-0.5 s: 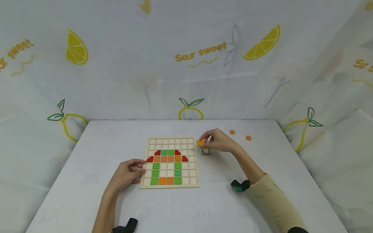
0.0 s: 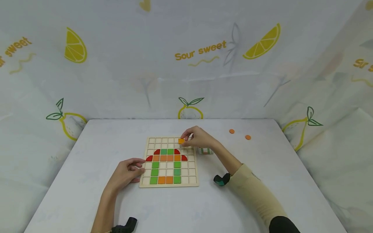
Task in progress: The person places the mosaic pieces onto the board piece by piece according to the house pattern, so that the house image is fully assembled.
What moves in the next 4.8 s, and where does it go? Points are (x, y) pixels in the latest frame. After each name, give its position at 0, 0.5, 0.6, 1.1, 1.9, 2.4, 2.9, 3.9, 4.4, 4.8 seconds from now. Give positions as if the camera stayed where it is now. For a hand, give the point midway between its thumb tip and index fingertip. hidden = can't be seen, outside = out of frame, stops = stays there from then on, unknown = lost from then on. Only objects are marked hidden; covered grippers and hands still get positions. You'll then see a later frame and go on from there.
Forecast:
orange square tile: (181, 141) (171, 145) stops
orange round tile: (232, 131) (232, 131) (232, 131) (232, 131) (232, 131) (232, 131) (232, 131) (231, 132) (227, 130) (213, 128)
right hand: (186, 144) (176, 147) (175, 147) (176, 147) (188, 135) (215, 126) (233, 127) (236, 132) (231, 131) (217, 129)

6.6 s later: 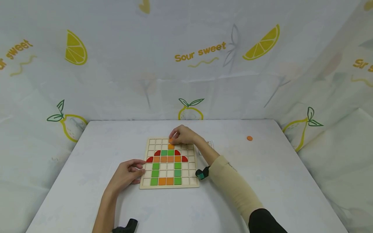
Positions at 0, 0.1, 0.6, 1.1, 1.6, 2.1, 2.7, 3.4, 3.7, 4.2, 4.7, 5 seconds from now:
orange round tile: (249, 138) (249, 138) (249, 138) (249, 138) (249, 138) (249, 139) (249, 139) (248, 139) (240, 137) (210, 134) (186, 136) (178, 140)
right hand: (174, 142) (175, 142) (184, 138) (210, 127) (245, 129) (254, 138) (254, 139) (252, 140) (244, 138) (215, 137) (190, 138) (182, 142)

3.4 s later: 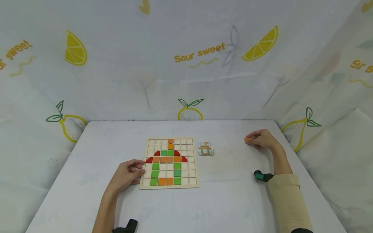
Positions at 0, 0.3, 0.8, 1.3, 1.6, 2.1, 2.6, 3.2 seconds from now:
orange round tile: (247, 139) (239, 137) (210, 134) (186, 136) (178, 140) stops
right hand: (251, 140) (244, 138) (214, 137) (189, 138) (182, 142) (180, 143) (181, 142) (184, 140)

